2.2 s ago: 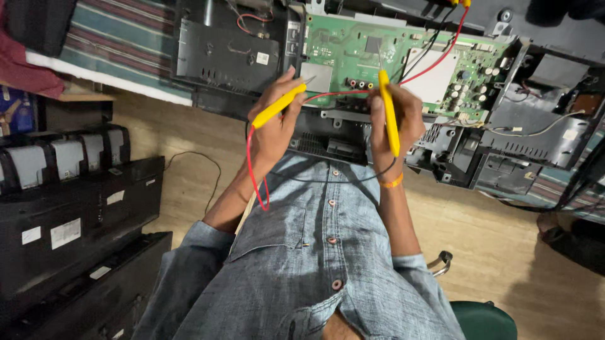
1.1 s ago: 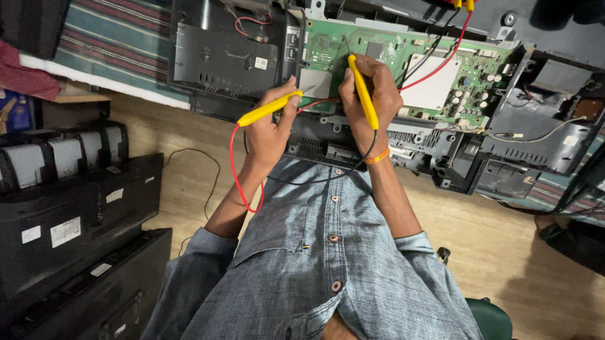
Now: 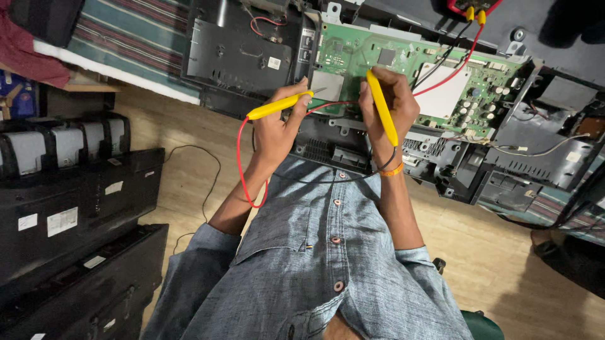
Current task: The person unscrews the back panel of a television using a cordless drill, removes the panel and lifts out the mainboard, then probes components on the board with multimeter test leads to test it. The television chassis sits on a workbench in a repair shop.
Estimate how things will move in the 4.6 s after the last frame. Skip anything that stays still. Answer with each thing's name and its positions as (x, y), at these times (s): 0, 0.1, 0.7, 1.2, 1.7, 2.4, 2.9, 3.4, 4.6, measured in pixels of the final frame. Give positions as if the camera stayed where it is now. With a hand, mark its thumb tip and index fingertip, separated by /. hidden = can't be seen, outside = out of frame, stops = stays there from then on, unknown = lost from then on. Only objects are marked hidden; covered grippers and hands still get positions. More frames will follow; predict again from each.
yellow multimeter probe with red lead: (279, 106) (278, 104) (279, 105) (279, 104) (274, 108) (262, 102) (256, 104) stops
yellow multimeter probe with black lead: (382, 108) (385, 106) (374, 103) (376, 101) (413, 127) (490, 179) (464, 180) (450, 179) (441, 171)
left hand: (306, 99)/(304, 86) (306, 98)/(303, 85) (306, 99)/(303, 86) (305, 98)/(304, 86) (302, 100)/(301, 90) (293, 97)/(292, 87) (285, 97)/(286, 88) stops
right hand: (367, 81)/(377, 71) (362, 84)/(369, 74) (347, 83)/(353, 80) (348, 81)/(353, 78) (402, 96)/(403, 87) (490, 146)/(481, 144) (472, 143)/(471, 139) (452, 147)/(459, 145) (443, 140)/(448, 144)

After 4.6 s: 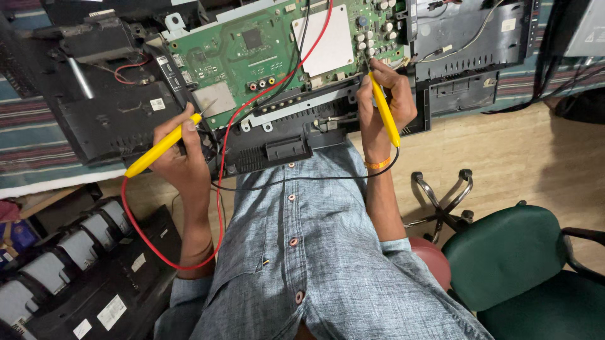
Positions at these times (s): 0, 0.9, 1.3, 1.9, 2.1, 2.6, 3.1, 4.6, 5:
yellow multimeter probe with black lead: (384, 109) (390, 116) (391, 116) (399, 115) (395, 110) (394, 111) (419, 79) (423, 73) (425, 75)
right hand: (369, 77)/(376, 77) (372, 82)/(376, 87) (372, 82)/(377, 85) (376, 84)/(380, 85) (372, 81)/(376, 80) (370, 82)/(376, 81) (380, 64)/(385, 74) (379, 58)/(386, 62) (383, 57)/(389, 65)

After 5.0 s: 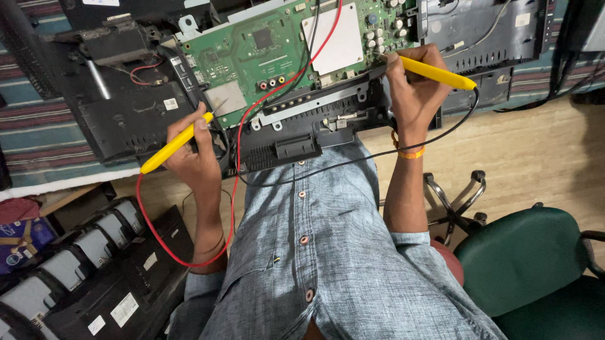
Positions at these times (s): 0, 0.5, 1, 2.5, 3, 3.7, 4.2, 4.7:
yellow multimeter probe with red lead: (177, 144) (177, 144) (176, 143) (163, 142) stops
yellow multimeter probe with black lead: (436, 73) (428, 74) (425, 78) (408, 79) stops
left hand: (200, 121)/(198, 111) (201, 121)/(198, 111) (201, 121)/(198, 111) (185, 121)/(183, 113) stops
right hand: (393, 55)/(399, 63) (391, 56)/(396, 60) (390, 57)/(396, 61) (387, 51)/(395, 45) (388, 52)/(396, 48) (388, 50)/(396, 43) stops

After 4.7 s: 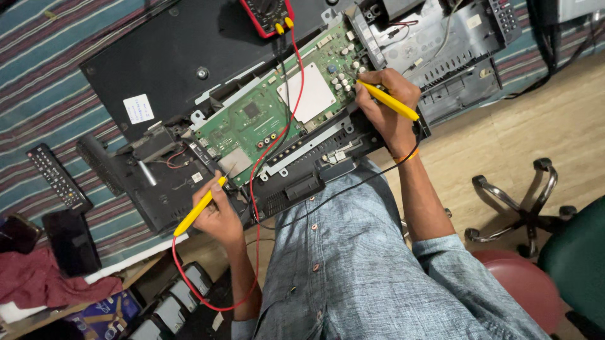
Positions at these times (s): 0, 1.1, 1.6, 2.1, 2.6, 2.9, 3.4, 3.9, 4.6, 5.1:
yellow multimeter probe with black lead: (389, 100) (391, 97) (396, 97) (396, 81) (392, 84) (389, 86) (392, 85) (395, 82) (379, 78) (381, 78)
right hand: (360, 84)/(366, 77) (363, 80)/(368, 75) (364, 82)/(367, 76) (359, 78)/(361, 73) (357, 79)/(360, 73) (354, 79)/(358, 74) (358, 77)/(361, 74) (366, 61)/(369, 53) (350, 62)/(355, 56) (350, 63)/(356, 56)

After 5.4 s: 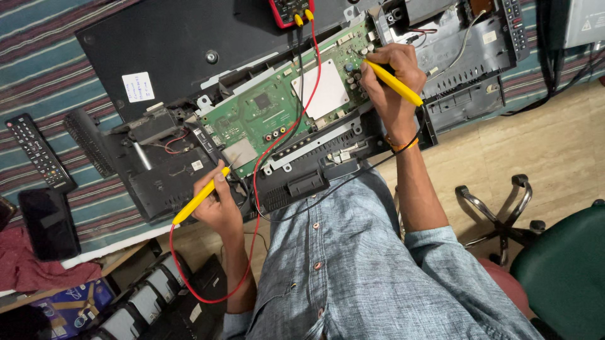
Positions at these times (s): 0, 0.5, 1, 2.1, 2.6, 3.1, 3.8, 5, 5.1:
yellow multimeter probe with black lead: (393, 82) (394, 83) (397, 72) (398, 68) (420, 74) (412, 104) (397, 99) (422, 112) (422, 114)
right hand: (365, 64)/(371, 58) (366, 64)/(371, 58) (371, 53)/(379, 45) (371, 49)/(379, 42) (393, 50)/(396, 47) (388, 80)/(396, 73) (376, 77)/(384, 71) (398, 84)/(406, 81) (399, 86)/(407, 84)

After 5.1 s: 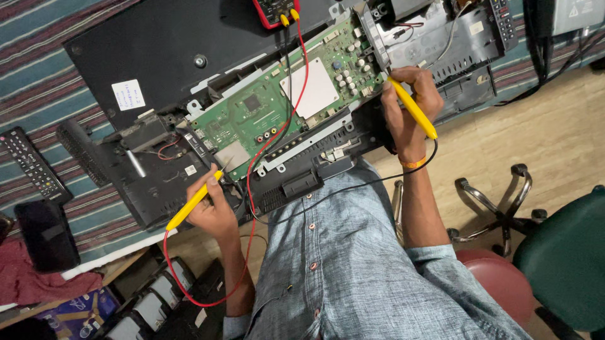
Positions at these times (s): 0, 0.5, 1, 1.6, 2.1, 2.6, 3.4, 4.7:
yellow multimeter probe with black lead: (413, 108) (414, 114) (412, 118) (384, 127) (382, 125) (384, 123) (377, 103) (370, 96)
right hand: (389, 81)/(396, 79) (391, 88)/(394, 81) (387, 92)/(388, 85) (357, 107)/(363, 102) (357, 104)/(363, 99) (357, 104)/(363, 98) (352, 83)/(357, 76) (349, 67)/(356, 64)

